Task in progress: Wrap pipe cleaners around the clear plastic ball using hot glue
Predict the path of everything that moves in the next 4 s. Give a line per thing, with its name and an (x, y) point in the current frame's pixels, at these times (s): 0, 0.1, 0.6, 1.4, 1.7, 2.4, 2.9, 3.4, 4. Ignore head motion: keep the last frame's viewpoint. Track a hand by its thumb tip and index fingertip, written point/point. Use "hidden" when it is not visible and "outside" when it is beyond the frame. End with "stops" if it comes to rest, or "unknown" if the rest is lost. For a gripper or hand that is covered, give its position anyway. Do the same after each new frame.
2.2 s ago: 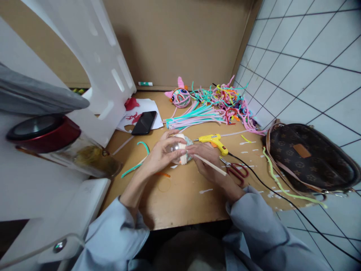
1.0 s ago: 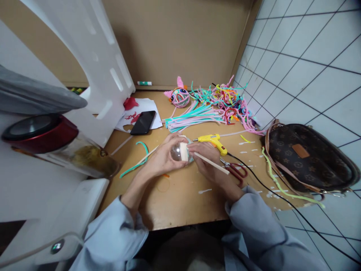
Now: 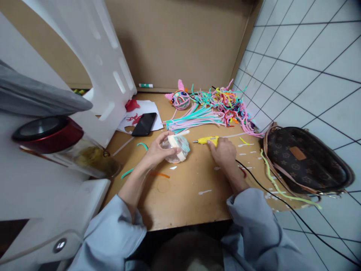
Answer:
yellow hot glue gun: (213, 142) (212, 141) (214, 132) (207, 134) stops

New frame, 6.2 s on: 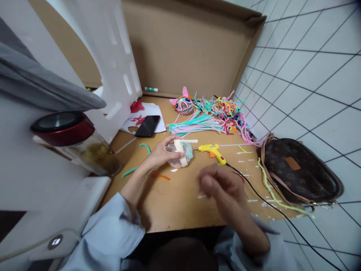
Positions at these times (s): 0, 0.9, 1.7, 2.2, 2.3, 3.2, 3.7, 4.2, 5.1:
cream pipe cleaner: (187, 142) (198, 149) (197, 156) (196, 159) (195, 159) (194, 162) (194, 163) (193, 164) (191, 167)
left hand: (185, 156)/(181, 141) (184, 156)/(181, 141) (184, 156)/(180, 141) (183, 156)/(181, 141) (184, 156)/(181, 140) (184, 156)/(181, 141) (184, 156)/(181, 142) (184, 157)/(180, 142) (181, 141)/(179, 143)
right hand: (204, 167)/(202, 171) (192, 149)/(187, 148) (192, 154)/(186, 157) (191, 157)/(185, 159) (191, 158)/(184, 160) (190, 159)/(182, 161) (190, 159)/(182, 160) (190, 159)/(183, 161) (188, 161)/(181, 163)

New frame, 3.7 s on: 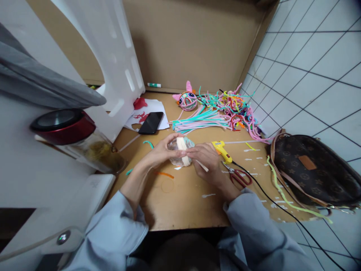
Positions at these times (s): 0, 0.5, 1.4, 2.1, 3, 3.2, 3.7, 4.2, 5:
left hand: (188, 154)/(184, 138) (188, 155)/(183, 139) (184, 138)/(183, 140) (186, 148)/(182, 139) (185, 146)/(182, 139) (184, 147)/(182, 139) (185, 143)/(182, 139) (186, 156)/(183, 137) (187, 153)/(184, 138)

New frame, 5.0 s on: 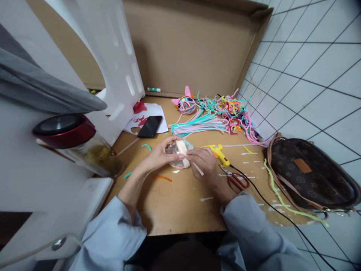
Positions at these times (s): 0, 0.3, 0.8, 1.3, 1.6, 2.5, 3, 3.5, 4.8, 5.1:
yellow hot glue gun: (217, 152) (217, 152) (217, 152) (217, 152) (217, 152) (217, 152) (214, 150) (215, 147) (209, 140) (209, 139)
cream pipe cleaner: (195, 166) (196, 165) (195, 164) (195, 163) (195, 162) (194, 160) (179, 150) stops
left hand: (185, 156)/(182, 141) (185, 155)/(183, 140) (187, 156)/(186, 147) (186, 162)/(187, 149) (189, 173)/(187, 148) (189, 170)/(187, 147) (185, 164)/(179, 142) (185, 163)/(179, 142) (183, 161)/(180, 142) (183, 162)/(180, 143)
right hand: (192, 160)/(184, 160) (191, 160)/(184, 160) (191, 158)/(184, 159) (191, 158)/(184, 158) (192, 158)/(184, 157) (191, 156)/(186, 155) (214, 144)/(216, 146) (215, 151)/(220, 149) (210, 147)/(215, 141) (209, 148)/(215, 141)

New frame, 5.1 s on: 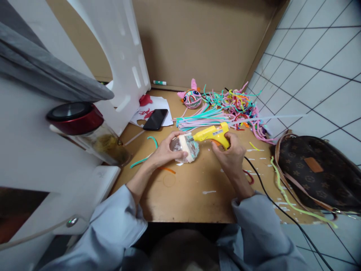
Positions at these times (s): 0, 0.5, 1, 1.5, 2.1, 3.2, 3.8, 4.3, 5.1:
yellow hot glue gun: (215, 133) (215, 133) (215, 134) (215, 134) (215, 134) (215, 134) (215, 134) (215, 135) (219, 143)

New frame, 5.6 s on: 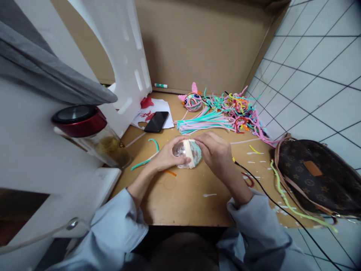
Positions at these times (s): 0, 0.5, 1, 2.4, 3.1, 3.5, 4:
right hand: (196, 141)/(190, 143) (198, 148)/(194, 149) (197, 152)/(193, 154) stops

